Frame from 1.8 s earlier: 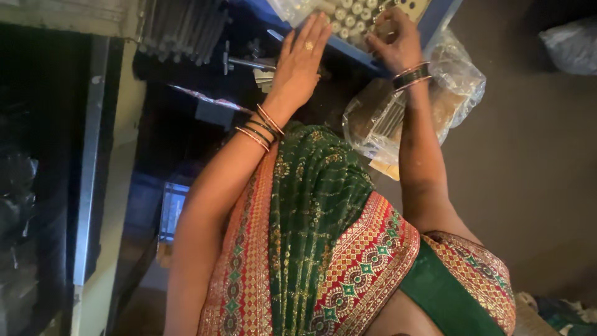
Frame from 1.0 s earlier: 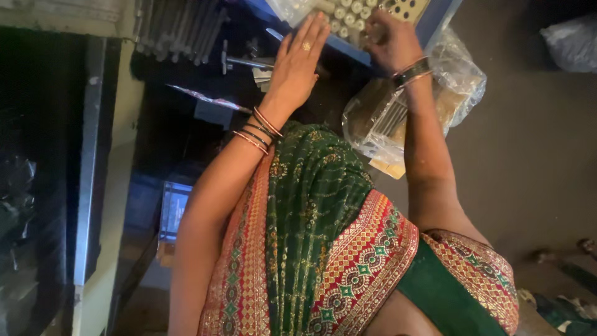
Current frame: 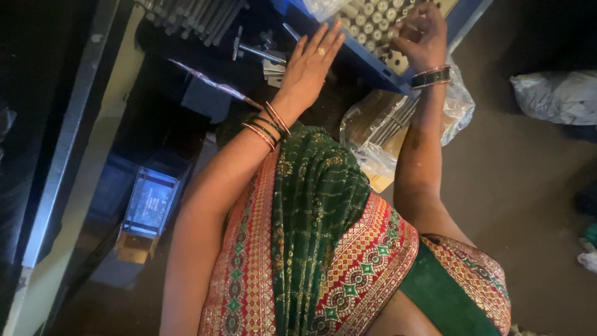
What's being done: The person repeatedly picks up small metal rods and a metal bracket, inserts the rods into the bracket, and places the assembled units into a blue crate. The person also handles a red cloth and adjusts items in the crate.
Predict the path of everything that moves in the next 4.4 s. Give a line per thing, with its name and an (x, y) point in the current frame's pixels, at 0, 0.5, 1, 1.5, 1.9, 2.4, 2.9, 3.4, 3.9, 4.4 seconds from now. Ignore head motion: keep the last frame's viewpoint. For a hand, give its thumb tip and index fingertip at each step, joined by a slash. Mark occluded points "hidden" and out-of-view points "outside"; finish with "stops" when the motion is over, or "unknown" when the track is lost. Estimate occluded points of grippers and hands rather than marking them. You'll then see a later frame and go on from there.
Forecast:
right hand: (394, 36)/(410, 18) (384, 41)/(405, 14) (410, 23)/outside (397, 28)/(412, 21) (399, 26)/(412, 13) (403, 48)/(396, 33) (408, 19)/(424, 16) (400, 27)/(406, 24) (359, 14)/(370, 2) (416, 14)/(427, 8)

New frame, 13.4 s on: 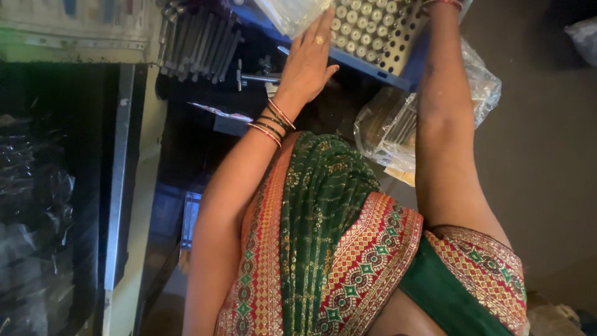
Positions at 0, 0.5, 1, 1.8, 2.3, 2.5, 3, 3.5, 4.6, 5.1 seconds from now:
clear plastic bag of white tubes: (293, 13) (278, 10) (270, 13) stops
left hand: (336, 69)/(329, 24) (332, 50)/(317, 7) (340, 58)/(338, 6) (330, 83)/(344, 42) (336, 83)/(346, 51) (335, 73)/(347, 34) (328, 86)/(348, 36) (325, 78)/(343, 36) (343, 48)/(359, 12) (342, 69)/(353, 24)

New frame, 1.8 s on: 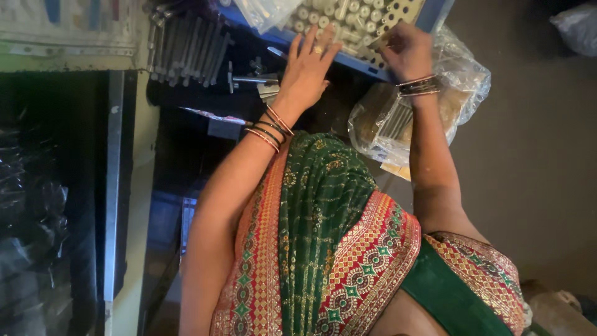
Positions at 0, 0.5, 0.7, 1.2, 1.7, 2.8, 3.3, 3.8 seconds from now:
left hand: (327, 84)/(339, 43) (332, 83)/(341, 52) (331, 74)/(342, 35) (324, 86)/(344, 37) (321, 79)/(339, 37) (338, 49)/(354, 13) (338, 70)/(348, 25) (336, 71)/(344, 22)
right hand: (381, 46)/(386, 40) (359, 47)/(363, 31) (379, 44)/(380, 32) (380, 58)/(384, 52) (365, 31)/(371, 22) (362, 7)/(376, 3) unknown

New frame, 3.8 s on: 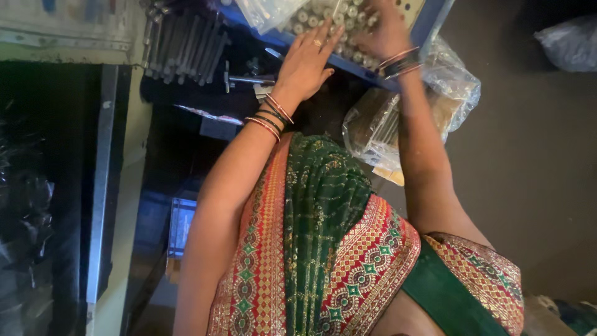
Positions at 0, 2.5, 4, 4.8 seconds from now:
left hand: (332, 73)/(341, 25) (314, 64)/(326, 36) (311, 65)/(329, 31) (301, 66)/(320, 34)
right hand: (360, 21)/(369, 3) outside (392, 11)/(408, 7) (401, 22)/(401, 17)

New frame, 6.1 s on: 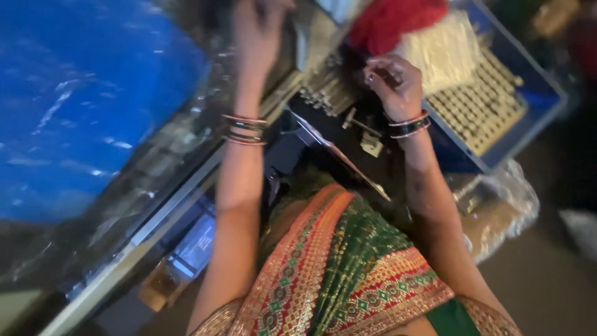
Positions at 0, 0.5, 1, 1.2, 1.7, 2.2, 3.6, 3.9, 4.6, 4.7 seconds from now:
sliding machine door with steel handle: (140, 103) (52, 89) outside outside (28, 221) stops
machined steel rod: hidden hidden outside outside outside (42, 88) (347, 105) (339, 107) stops
steel rod: hidden hidden hidden hidden hidden hidden (338, 65) (203, 73) (36, 60) (34, 59)
left hand: (282, 0)/(281, 6) (167, 78)/(180, 83) outside outside (72, 52)/(60, 54) (47, 86)/(43, 83) (343, 97)/(347, 88) (230, 82)/(232, 76) (31, 44)/(27, 44) (31, 43)/(25, 44)
right hand: (371, 78)/(373, 65) (429, 6)/outside outside outside outside (465, 4)/(457, 2) (343, 77)/(338, 69) outside outside outside

